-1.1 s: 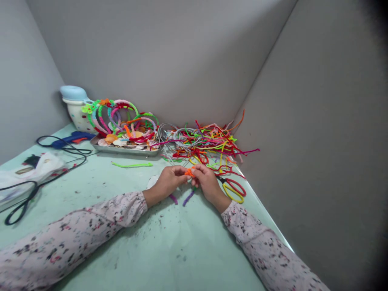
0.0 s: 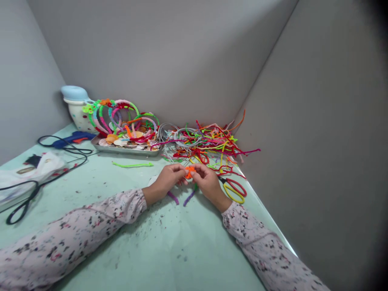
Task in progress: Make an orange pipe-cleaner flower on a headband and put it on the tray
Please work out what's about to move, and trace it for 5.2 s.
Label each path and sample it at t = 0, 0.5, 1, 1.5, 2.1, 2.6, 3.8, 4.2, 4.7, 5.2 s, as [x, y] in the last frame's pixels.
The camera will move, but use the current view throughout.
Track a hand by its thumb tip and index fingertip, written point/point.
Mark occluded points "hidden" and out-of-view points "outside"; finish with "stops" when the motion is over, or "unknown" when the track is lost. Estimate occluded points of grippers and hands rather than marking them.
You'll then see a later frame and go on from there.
right hand: [191, 172]/[189, 168] [191, 173]/[191, 164] [192, 173]/[192, 164] [197, 170]/[193, 164] [190, 173]/[189, 177] [190, 175]/[187, 176] [195, 172]/[190, 167] [193, 170]/[194, 172] stops

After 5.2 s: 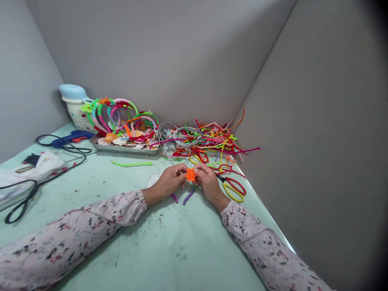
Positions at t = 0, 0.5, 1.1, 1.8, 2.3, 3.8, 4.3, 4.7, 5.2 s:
orange pipe-cleaner flower: [190, 175] [190, 174] [191, 174] [190, 173] [190, 172] [180, 160] [184, 163] stops
left hand: [187, 177]/[191, 177] [187, 177]/[191, 177] [188, 176]/[191, 180] [187, 176]/[190, 178] [187, 176]/[189, 177] [180, 164]/[182, 168] [183, 167]/[183, 172] stops
right hand: [195, 170]/[194, 173] [194, 169]/[194, 172] [195, 168]/[194, 171] [194, 168]/[194, 175] [194, 167]/[194, 175] [219, 154]/[214, 158] unknown

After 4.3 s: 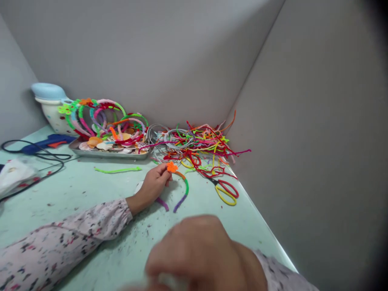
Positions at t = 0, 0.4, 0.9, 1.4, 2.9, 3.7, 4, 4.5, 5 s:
red pipe cleaner: [224, 172] [224, 172] [224, 172] [224, 172] [224, 172] hidden hidden [211, 170] [214, 169]

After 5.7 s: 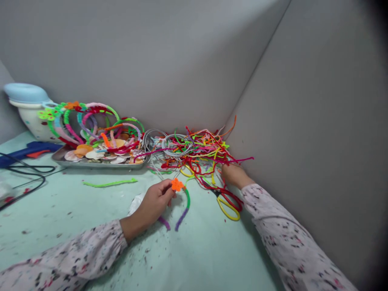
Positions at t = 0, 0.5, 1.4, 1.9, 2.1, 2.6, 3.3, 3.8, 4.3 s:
short light-green pipe-cleaner piece: hidden [191, 179] [180, 184] [180, 185] [180, 187] [180, 185] [179, 187] [188, 185] hidden
left hand: [175, 190]/[176, 196] [175, 187]/[178, 187] [176, 187]/[177, 183] [177, 189]/[176, 185] [178, 188]/[176, 184] [177, 188]/[176, 184] [177, 189]/[177, 186] [176, 191]/[178, 187] [178, 194]/[185, 190]
right hand: [224, 173]/[223, 175] [195, 177]/[194, 177] [182, 184]/[180, 183] [183, 187]/[181, 188] [183, 188]/[180, 188] [184, 188]/[181, 186] [184, 189]/[180, 188] [190, 182]/[188, 183] [187, 187]/[183, 186]

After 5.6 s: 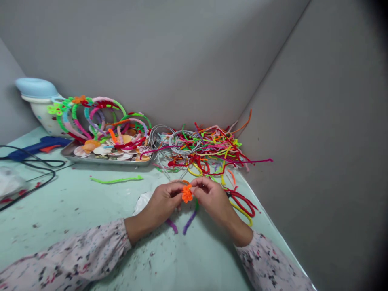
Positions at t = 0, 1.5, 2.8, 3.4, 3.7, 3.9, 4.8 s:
orange pipe-cleaner flower: [187, 193] [186, 197] [184, 186] stops
left hand: [187, 195]/[191, 200] [187, 202]/[191, 202] [189, 191]/[189, 193] stops

